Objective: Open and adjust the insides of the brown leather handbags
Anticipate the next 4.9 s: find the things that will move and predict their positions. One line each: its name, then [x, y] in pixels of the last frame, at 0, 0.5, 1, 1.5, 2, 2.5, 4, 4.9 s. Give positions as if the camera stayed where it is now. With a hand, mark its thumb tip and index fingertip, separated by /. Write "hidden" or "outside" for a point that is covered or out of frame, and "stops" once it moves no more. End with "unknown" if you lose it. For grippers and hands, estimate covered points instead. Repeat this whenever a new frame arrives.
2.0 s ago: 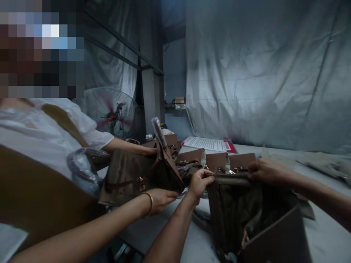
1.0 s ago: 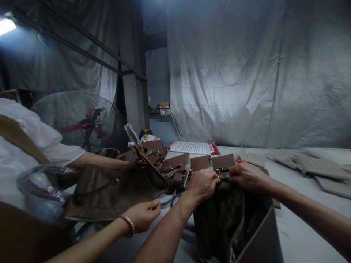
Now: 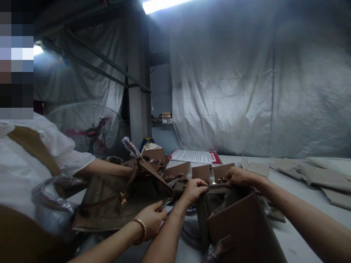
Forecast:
brown leather handbag with dark lining: [240, 225] [239, 224] [239, 226] [233, 230] [237, 236] [242, 241] [249, 243] [242, 229]
left hand: [176, 215]/[174, 221] [206, 189]/[207, 188] [206, 188]/[207, 189] [225, 190]/[224, 189] [230, 191]/[230, 189] [232, 193]/[237, 190] [238, 193]/[245, 192] [230, 178]/[226, 180]
right hand: [231, 185]/[231, 187] [231, 186]/[232, 188] [230, 186]/[231, 189] [229, 185]/[229, 187] [241, 190]/[244, 193] [243, 187]/[247, 191] [254, 190]/[257, 195] [252, 180]/[260, 185]

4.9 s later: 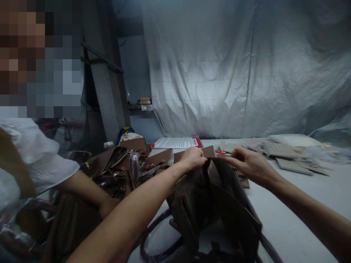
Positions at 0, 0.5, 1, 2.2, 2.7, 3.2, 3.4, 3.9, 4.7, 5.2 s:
brown leather handbag with dark lining: [215, 205] [224, 194] [219, 199] [224, 187] [222, 187] [223, 188] [223, 189] [221, 189] stops
left hand: [207, 160]/[203, 163] [198, 170]/[195, 165] [216, 170]/[213, 168] [231, 172]/[227, 167] [230, 164]/[225, 163] [230, 163]/[225, 163] [229, 164]/[225, 164] [226, 165]/[221, 164] [217, 161]/[215, 162] [208, 159]/[206, 159]
right hand: [225, 160]/[232, 163] [239, 181]/[241, 162] [243, 178]/[242, 169] [245, 171]/[242, 169] [244, 171]/[240, 167] [243, 168]/[241, 170] [242, 167]/[242, 171] [238, 167]/[237, 170] [227, 163]/[227, 166] [226, 162]/[229, 168]

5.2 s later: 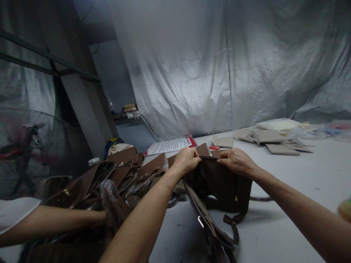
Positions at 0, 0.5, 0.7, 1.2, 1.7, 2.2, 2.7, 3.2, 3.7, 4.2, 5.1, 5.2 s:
brown leather handbag with dark lining: [217, 192] [218, 193] [218, 193] [235, 202] [233, 201] [234, 205] [238, 207] [256, 187] [230, 194] [197, 203] [206, 207] [205, 207]
left hand: [200, 160]/[198, 160] [198, 158]/[199, 158] [200, 159]/[199, 158] [203, 169]/[203, 159] [206, 166]/[206, 162] [200, 169]/[200, 165] [202, 167]/[201, 165] [186, 139]/[189, 138] [179, 191]/[185, 185] [173, 215]/[174, 191] [177, 202]/[179, 184] [181, 197]/[182, 182]
right hand: [219, 160]/[223, 166] [216, 161]/[221, 164] [208, 160]/[211, 162] [225, 162]/[229, 167] [216, 161]/[214, 162] [213, 162]/[209, 161] [204, 167]/[205, 167] [221, 138]/[221, 144] unknown

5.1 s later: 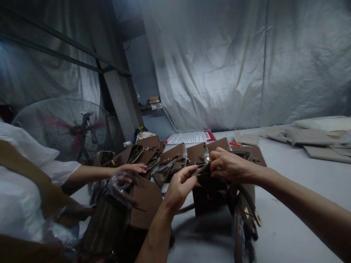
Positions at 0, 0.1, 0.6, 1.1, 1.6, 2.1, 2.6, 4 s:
left hand: [199, 180]/[200, 167] [203, 177]/[203, 166] [204, 175]/[208, 168] [201, 166]/[203, 168] [201, 167]/[203, 170] [201, 167]/[203, 172] [215, 172]/[213, 167] [215, 163]/[225, 158]
right hand: [213, 176]/[212, 178] [211, 174]/[212, 177] [210, 168]/[216, 172] [218, 167]/[221, 169] [224, 158]/[226, 161] [222, 157]/[225, 159] [223, 158]/[224, 162] [232, 157]/[230, 156]

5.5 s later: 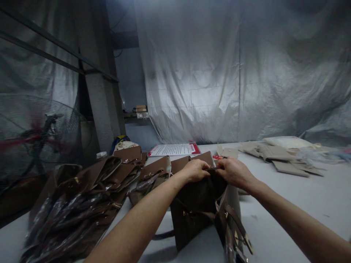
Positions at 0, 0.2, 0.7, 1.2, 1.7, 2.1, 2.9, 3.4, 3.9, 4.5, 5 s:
brown leather handbag with dark lining: [205, 207] [205, 207] [206, 207] [207, 208] [208, 202] [220, 204] [223, 205] [223, 209] [222, 206] [223, 209] [225, 211]
left hand: [210, 176]/[211, 173] [210, 175]/[212, 173] [216, 175]/[213, 173] [216, 175]/[215, 173] [201, 170]/[198, 169] [199, 175]/[204, 164] [211, 176]/[215, 169] [215, 173]/[213, 170] [216, 169]/[212, 167] [216, 167]/[211, 167] [217, 166]/[213, 167]
right hand: [218, 169]/[221, 174] [219, 169]/[221, 174] [220, 169]/[220, 171] [228, 171]/[226, 173] [230, 172]/[228, 166] [233, 190]/[230, 179] [237, 190]/[230, 184] [241, 185]/[236, 180] [240, 178]/[238, 174] [239, 177]/[237, 175] [240, 175]/[238, 176]

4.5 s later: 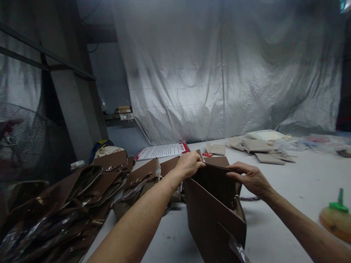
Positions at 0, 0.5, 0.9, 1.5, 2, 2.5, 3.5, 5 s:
brown leather handbag with dark lining: [215, 209] [217, 211] [216, 210] [216, 206] [214, 203] [212, 203] [222, 209] [223, 213]
left hand: [205, 166]/[201, 166] [207, 165]/[202, 166] [206, 165]/[202, 166] [205, 165]/[201, 165] [203, 168]/[199, 166] [198, 164]/[195, 165] [202, 180]/[200, 165] [200, 174]/[198, 167]
right hand: [228, 174]/[226, 171] [229, 171]/[227, 173] [222, 170]/[222, 172] [213, 166]/[216, 170] [209, 164]/[208, 167] [209, 165]/[210, 169] [213, 170]/[217, 175] [207, 168]/[208, 171]

